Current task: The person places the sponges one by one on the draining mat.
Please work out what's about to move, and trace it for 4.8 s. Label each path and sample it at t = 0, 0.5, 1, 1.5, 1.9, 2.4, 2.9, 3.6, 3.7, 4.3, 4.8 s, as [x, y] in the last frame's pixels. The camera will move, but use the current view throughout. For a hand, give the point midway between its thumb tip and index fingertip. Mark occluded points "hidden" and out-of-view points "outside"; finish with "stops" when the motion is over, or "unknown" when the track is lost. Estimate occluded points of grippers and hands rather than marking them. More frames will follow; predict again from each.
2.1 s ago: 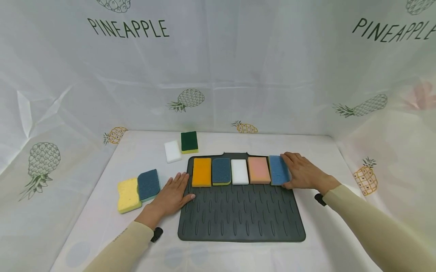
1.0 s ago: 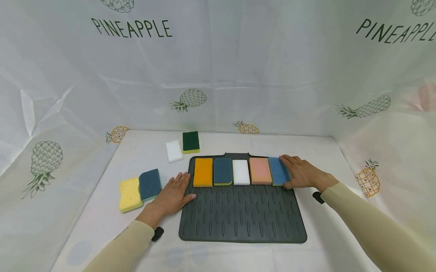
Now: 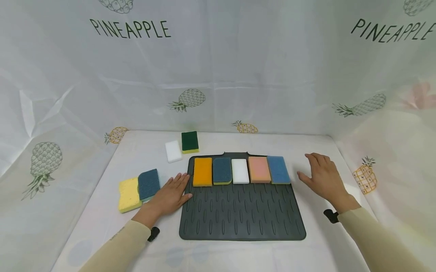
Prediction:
white sponge: hidden hidden [351, 198] [353, 199] [354, 200] [346, 191] [328, 180] [308, 172] [305, 171] [286, 167] [259, 173]
right hand: [308, 167] [348, 186] [366, 201] [366, 201] [367, 206] [357, 196] [340, 185] [319, 174] [316, 173] [296, 169] [266, 176]

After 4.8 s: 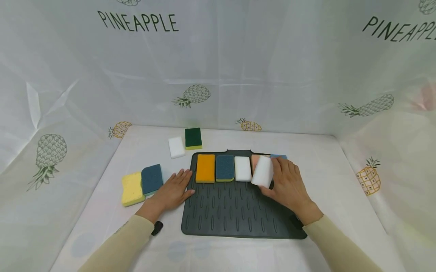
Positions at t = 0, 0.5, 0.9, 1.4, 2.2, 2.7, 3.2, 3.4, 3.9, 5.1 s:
white sponge: [263, 172] [233, 182] [216, 193] [206, 203] [203, 205] stops
right hand: [270, 174] [238, 185] [219, 195] [207, 205] [204, 206] [203, 206] [228, 189] [255, 182] [300, 186] [297, 188]

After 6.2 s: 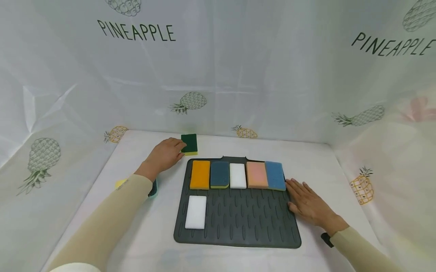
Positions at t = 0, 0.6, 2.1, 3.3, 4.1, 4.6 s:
green and yellow sponge: [189, 144] [190, 144] [191, 145] [193, 140] [206, 167] [215, 186]
left hand: [184, 151] [187, 145] [187, 145] [189, 142] [205, 169] [214, 187]

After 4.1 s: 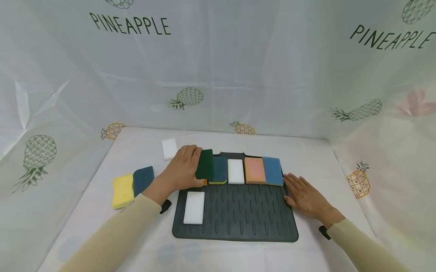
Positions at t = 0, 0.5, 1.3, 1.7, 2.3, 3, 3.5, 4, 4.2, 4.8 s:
green and yellow sponge: [204, 164] [213, 182] [220, 205] [219, 206] stops
left hand: [203, 166] [212, 183] [221, 206] [220, 208] [219, 207] [219, 206] [211, 182] [183, 155] [176, 152] [164, 150]

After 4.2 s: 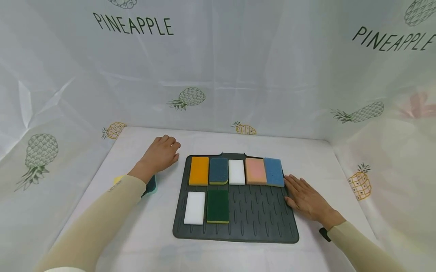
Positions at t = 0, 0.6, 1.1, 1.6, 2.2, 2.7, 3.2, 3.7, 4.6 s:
white sponge: [171, 149] [171, 149] [173, 148] [172, 149] [172, 149] [173, 149] [175, 147] [183, 148] [217, 169]
left hand: [177, 152] [165, 150] [165, 151] [164, 148] [167, 151] [167, 150] [170, 149] [179, 150] [214, 170]

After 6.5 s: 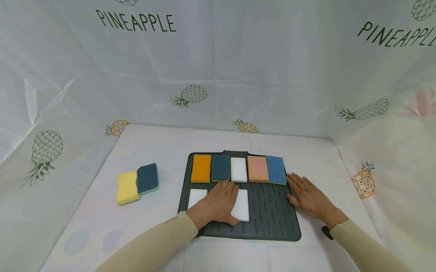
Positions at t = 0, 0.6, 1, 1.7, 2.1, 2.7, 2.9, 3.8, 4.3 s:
dark blue and mint sponge: [148, 178] [148, 178] [148, 178] [148, 178] [148, 178] [149, 182] [148, 181] [154, 170] [177, 165]
left hand: [239, 207] [241, 206] [238, 198] [182, 179] [148, 177] [145, 179] [145, 180] [153, 170] [175, 165]

